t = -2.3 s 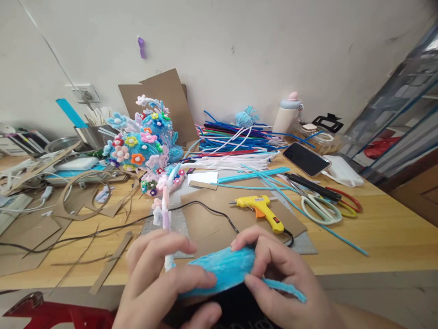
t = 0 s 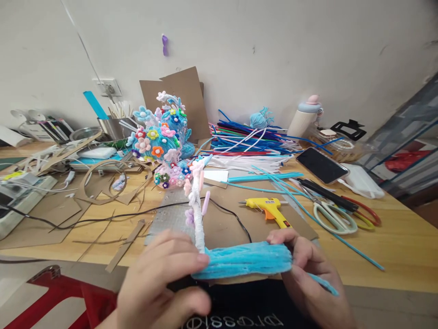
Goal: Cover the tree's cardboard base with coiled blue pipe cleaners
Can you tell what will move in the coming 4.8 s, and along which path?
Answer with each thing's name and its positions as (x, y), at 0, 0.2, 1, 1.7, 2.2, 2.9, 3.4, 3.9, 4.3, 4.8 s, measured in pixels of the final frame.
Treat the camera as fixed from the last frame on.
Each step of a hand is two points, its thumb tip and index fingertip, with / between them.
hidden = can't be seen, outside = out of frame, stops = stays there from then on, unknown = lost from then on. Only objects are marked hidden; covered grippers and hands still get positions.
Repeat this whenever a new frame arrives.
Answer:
left hand: (206, 301)/(209, 263) (232, 295)/(230, 279) (229, 281)/(229, 276) (229, 284)/(233, 300) (230, 286)/(231, 295) (227, 269)/(224, 273) (220, 261)/(222, 275) (223, 305)/(206, 307) (156, 229)/(151, 208) (208, 262)/(209, 264)

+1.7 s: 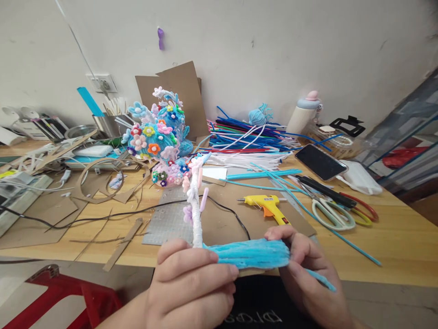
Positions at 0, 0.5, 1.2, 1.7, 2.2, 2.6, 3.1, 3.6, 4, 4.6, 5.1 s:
left hand: (226, 284)/(230, 299) (228, 286)/(229, 294) (225, 268)/(222, 272) (218, 260)/(220, 274) (220, 305)/(203, 308) (152, 228)/(148, 207) (205, 261)/(207, 263) (151, 240)/(151, 274) (200, 266)/(201, 269) (158, 258)/(172, 274) (214, 275)/(228, 270)
right hand: (284, 257)/(294, 269) (283, 258)/(292, 270) (282, 257)/(291, 269) (283, 259)/(292, 271) (284, 254)/(293, 266) (283, 253)/(292, 265) (285, 261)/(295, 273) (284, 259)/(295, 271) (286, 260)/(296, 272) (282, 260)/(293, 272) (266, 260)/(281, 270)

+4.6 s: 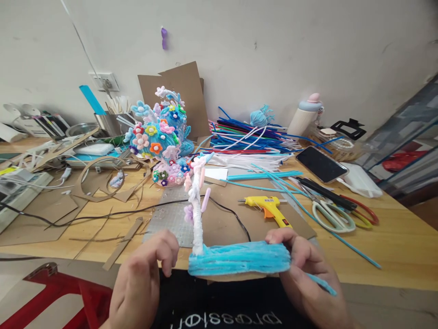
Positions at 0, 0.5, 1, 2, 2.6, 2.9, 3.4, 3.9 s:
left hand: (160, 256)/(174, 274) (215, 275)/(229, 270) (220, 274)/(223, 261) unknown
right hand: (283, 261)/(295, 273) (267, 260)/(283, 271) (275, 263)/(290, 278) (267, 257)/(282, 271) (267, 264)/(282, 280) (268, 261)/(283, 277) stops

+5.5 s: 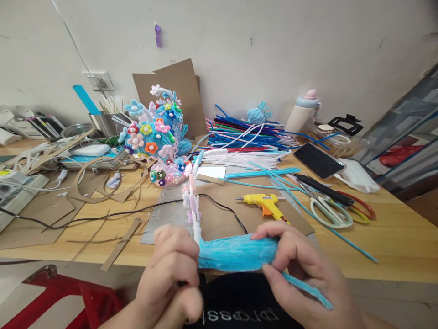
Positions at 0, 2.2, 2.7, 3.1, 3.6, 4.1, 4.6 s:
pipe cleaner flower tree with round blue base: (233, 253) (236, 248) (235, 243) (231, 240) (235, 245) (238, 242) (239, 238)
right hand: (265, 260)/(282, 274) (266, 256)/(282, 268) (263, 251)/(278, 263) (260, 244)/(275, 255) (254, 257)/(265, 261) (262, 269)/(267, 279) (265, 259)/(264, 273)

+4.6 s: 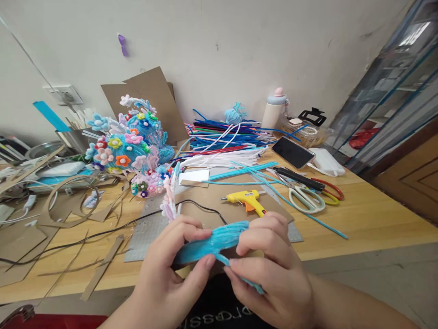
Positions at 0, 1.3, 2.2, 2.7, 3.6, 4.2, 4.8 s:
pipe cleaner flower tree with round blue base: (212, 242) (217, 243) (216, 240) (212, 225) (219, 225) (218, 224) (215, 221)
white-handled scissors: (300, 193) (300, 193) (313, 182) (304, 190) (240, 248) (242, 247) (243, 243)
left hand: (207, 249)/(209, 239) (210, 251)/(206, 249) (210, 245)/(216, 235) (201, 230)/(199, 211) (208, 233)/(203, 205) (208, 234)/(204, 208) (206, 229)/(198, 207)
right hand: (238, 259)/(234, 274) (310, 186)/(308, 185) (312, 185)/(312, 188) (288, 195)/(296, 195) (231, 254)/(241, 238) (239, 248)/(249, 249) (241, 246)/(251, 256)

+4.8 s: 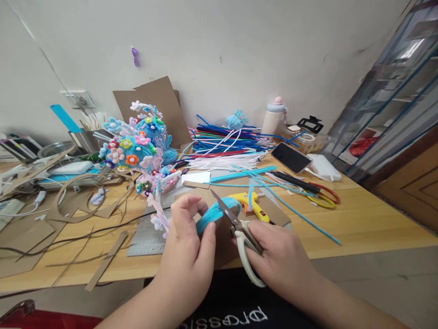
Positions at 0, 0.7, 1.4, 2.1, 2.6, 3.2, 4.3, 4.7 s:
pipe cleaner flower tree with round blue base: (215, 215) (215, 226) (208, 226) (202, 233) (210, 230) (210, 244) (206, 240) (195, 246)
white-handled scissors: (240, 233) (276, 189) stops
left hand: (207, 222)/(201, 202) (195, 234)/(212, 220) (188, 229)/(196, 224) (177, 240)/(184, 231) (174, 241)/(179, 226) (191, 254)/(194, 242) (180, 239)/(165, 215) (176, 248)/(171, 246)
right hand: (238, 240)/(248, 250) (275, 189)/(281, 195) (245, 211)/(240, 205) (227, 235)/(216, 222) (239, 237)/(223, 207) (235, 241)/(227, 226) (232, 220)/(211, 223) (231, 209)/(216, 211)

